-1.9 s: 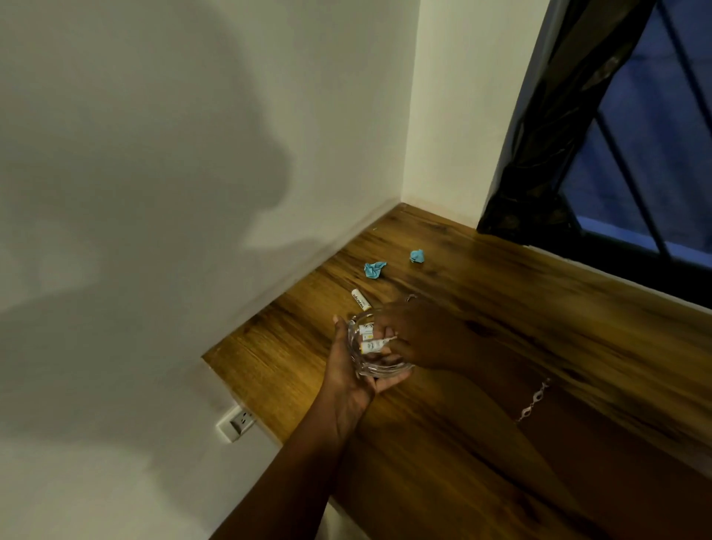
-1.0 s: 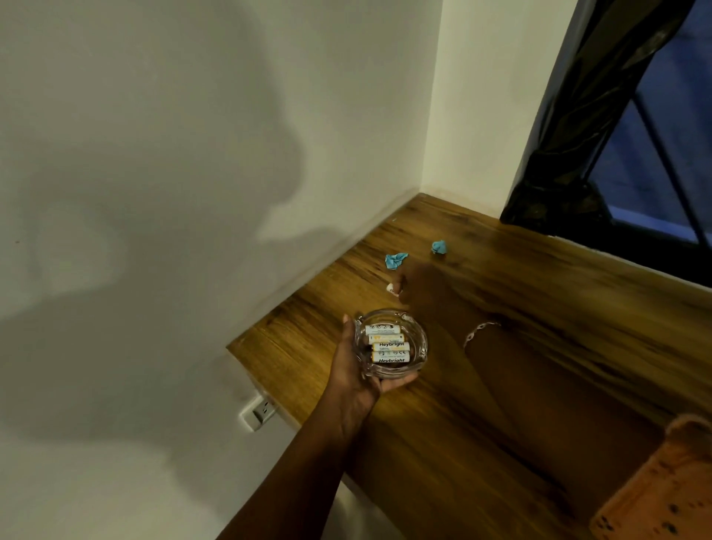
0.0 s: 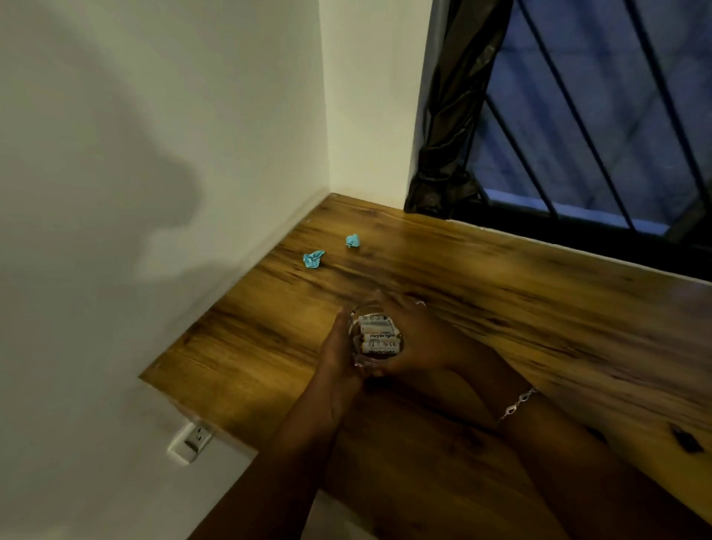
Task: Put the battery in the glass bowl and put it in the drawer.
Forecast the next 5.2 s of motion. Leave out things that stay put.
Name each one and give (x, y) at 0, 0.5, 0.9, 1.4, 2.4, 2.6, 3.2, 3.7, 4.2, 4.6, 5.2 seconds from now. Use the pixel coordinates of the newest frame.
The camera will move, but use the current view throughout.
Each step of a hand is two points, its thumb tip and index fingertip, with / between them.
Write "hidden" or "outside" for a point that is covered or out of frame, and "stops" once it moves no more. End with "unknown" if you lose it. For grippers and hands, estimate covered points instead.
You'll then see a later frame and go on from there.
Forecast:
clear glass bowl with batteries: (376, 335) (385, 383) (384, 409) (388, 412) stops
white AA battery: (380, 346) (388, 402) (382, 428) (386, 432) (386, 432) (386, 432) (386, 432) (386, 432) (386, 432) hidden hidden
wooden desk drawer: hidden outside outside outside outside outside (365, 509) outside outside outside outside
left hand: (346, 308)/(381, 324) (363, 360)/(376, 364) (368, 384)/(379, 377) (370, 385)/(360, 362) outside (328, 517)/(345, 510) (276, 481)/(323, 483) (253, 518)/(308, 521) outside outside outside
right hand: (369, 366)/(374, 285) (375, 424)/(392, 332) (372, 454)/(394, 360) (376, 453)/(406, 365) outside outside outside outside outside outside outside

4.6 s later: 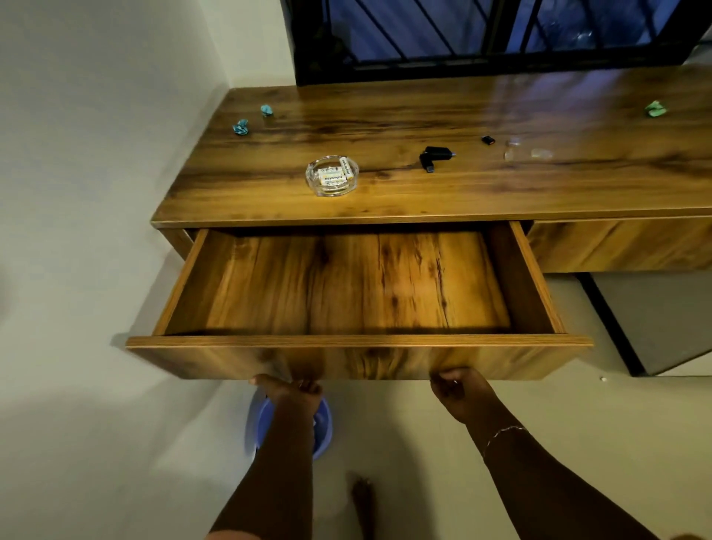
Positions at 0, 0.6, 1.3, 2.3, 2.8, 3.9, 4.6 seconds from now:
clear glass bowl with batteries: (333, 175) (333, 175) (333, 175) (322, 170) (250, 211) (228, 310) (220, 302)
wooden desk drawer: (358, 340) (356, 332) (359, 335) (359, 335) (359, 335) (359, 335) (385, 357)
left hand: (259, 368)/(296, 370) (260, 312)/(218, 319) (291, 210)/(263, 174) (295, 144)/(318, 163) (228, 185)/(231, 208) (227, 281)/(218, 294) (331, 348)/(334, 261)
right hand: (440, 376)/(440, 367) (396, 346)/(402, 340) (330, 207)/(347, 169) (325, 197)/(328, 147) (250, 243)/(254, 182) (235, 325)/(229, 286) (311, 347)/(312, 271)

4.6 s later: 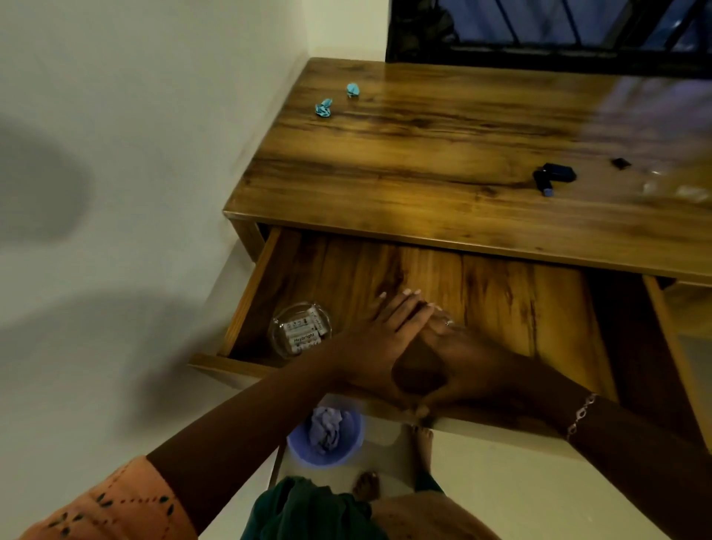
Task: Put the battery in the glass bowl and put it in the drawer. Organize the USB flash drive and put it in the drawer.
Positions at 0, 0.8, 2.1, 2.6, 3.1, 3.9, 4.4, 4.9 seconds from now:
wooden desk drawer: (445, 390) (449, 323) (426, 279) (425, 292) (425, 292) (425, 292) hidden hidden
wide black USB flash drive: (560, 173) (560, 173) (560, 173) (560, 173) (558, 172) (567, 159) (590, 133) (590, 132)
clear plastic USB cap: (655, 170) (655, 170) (655, 170) (655, 170) hidden hidden (625, 120) (614, 122)
left hand: (419, 404)/(431, 297) (429, 318)/(410, 242) (431, 239)/(430, 204) (498, 231)/(473, 219) (562, 174)/(550, 149) (574, 155)/(570, 138) (593, 131)/(596, 110) (588, 135)/(601, 110)
right hand: (408, 412)/(402, 303) (421, 315)/(441, 228) (445, 247)/(438, 202) (513, 224)/(501, 202) (642, 167)/(630, 160) (664, 149)/(653, 141) (627, 125)/(632, 107) (609, 129)/(605, 113)

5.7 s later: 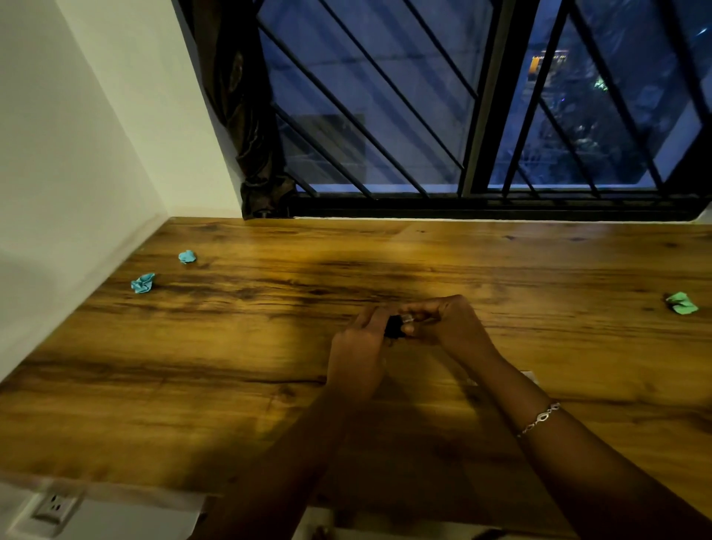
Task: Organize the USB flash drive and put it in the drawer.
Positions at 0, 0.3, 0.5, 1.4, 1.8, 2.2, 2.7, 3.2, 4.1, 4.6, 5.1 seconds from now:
wide black USB flash drive: (394, 326) (402, 326) (391, 324) (388, 336) (388, 336) (386, 334) (385, 335) (375, 346) (147, 388) (129, 404) (134, 405)
clear plastic USB cap: (407, 320) (409, 317) (396, 310) (367, 328) (366, 338) (363, 336) (364, 336) hidden hidden hidden (122, 427)
clear plastic USB cap: (472, 373) (472, 373) (472, 373) (442, 335) (412, 333) (410, 331) (408, 333) (398, 345) (161, 371) (140, 386) (145, 383)
left hand: (386, 337)/(392, 297) (400, 331)/(406, 287) (400, 329)/(395, 291) (385, 337)/(371, 316) (387, 338)/(377, 322) (384, 336)/(376, 321) (382, 334)/(374, 326) (365, 353)/(361, 323) (161, 401)/(137, 392) (149, 408)/(107, 405) (363, 371)/(334, 347)
right hand: (406, 332)/(401, 309) (433, 330)/(420, 310) (473, 338)/(456, 333) (441, 350)/(437, 341) (415, 338)/(411, 313) (405, 342)/(404, 315) (399, 344)/(398, 322) (389, 356)/(388, 332) (342, 357)/(340, 336) (351, 350)/(349, 337) (511, 340)/(492, 332)

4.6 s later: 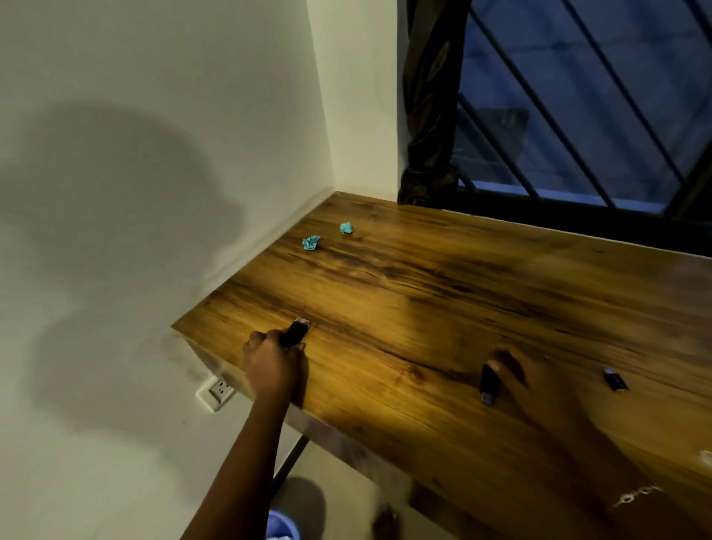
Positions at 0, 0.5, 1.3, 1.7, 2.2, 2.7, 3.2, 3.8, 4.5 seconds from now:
slim black USB flash drive: (488, 384) (487, 378) (517, 379) (550, 391) (534, 379) (505, 358) (500, 356) (505, 366) (498, 357)
clear plastic USB cap: outside outside outside (612, 395) (598, 380) (568, 374) (562, 373) (540, 374) (516, 376)
left hand: (303, 343)/(276, 330) (501, 381)/(472, 347) (522, 383)/(522, 371) (561, 407)/(560, 387) (540, 394)/(543, 374) (506, 359)/(501, 335) (502, 353)/(493, 339) (506, 358)/(491, 346) (506, 349)/(497, 330)
right hand: (491, 356)/(489, 342) outside/(696, 397) (682, 432)/(693, 411) (574, 403)/(588, 382) (570, 396)/(563, 369) (544, 384)/(556, 358) (542, 388)/(547, 358) (523, 382)/(534, 365) (694, 412)/(685, 401)

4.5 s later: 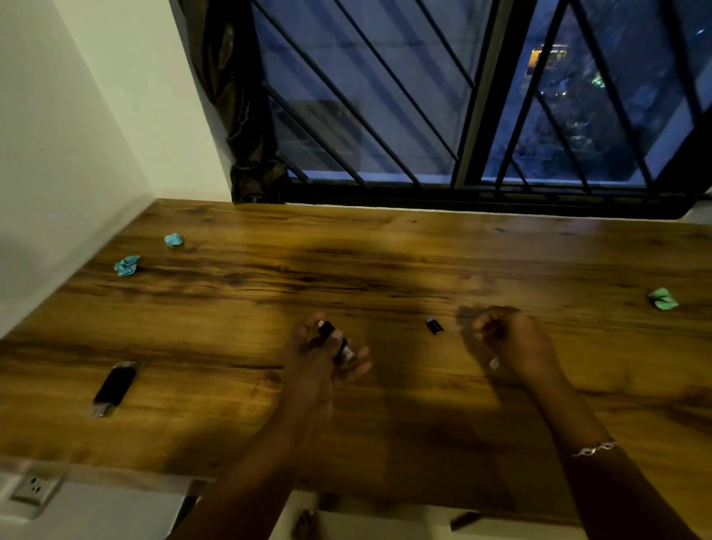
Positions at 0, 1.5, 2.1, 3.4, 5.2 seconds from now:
wide black USB flash drive: (115, 387) (115, 387) (115, 387) (115, 387) (97, 386)
slim black USB flash drive: (335, 340) (389, 357) (378, 364) (155, 375) (136, 387)
clear plastic USB cap: (347, 354) hidden hidden hidden (129, 404)
small clear plastic USB cap: (494, 363) (434, 346) (395, 352) (152, 368) (146, 372)
left hand: (340, 330)/(331, 314) (386, 364)/(389, 348) (372, 369)/(380, 356) (154, 377)/(149, 380) (102, 400)/(97, 400)
right hand: (479, 334)/(471, 329) (424, 362)/(421, 337) (395, 362)/(383, 350) (343, 344)/(336, 325) (137, 418)/(150, 393)

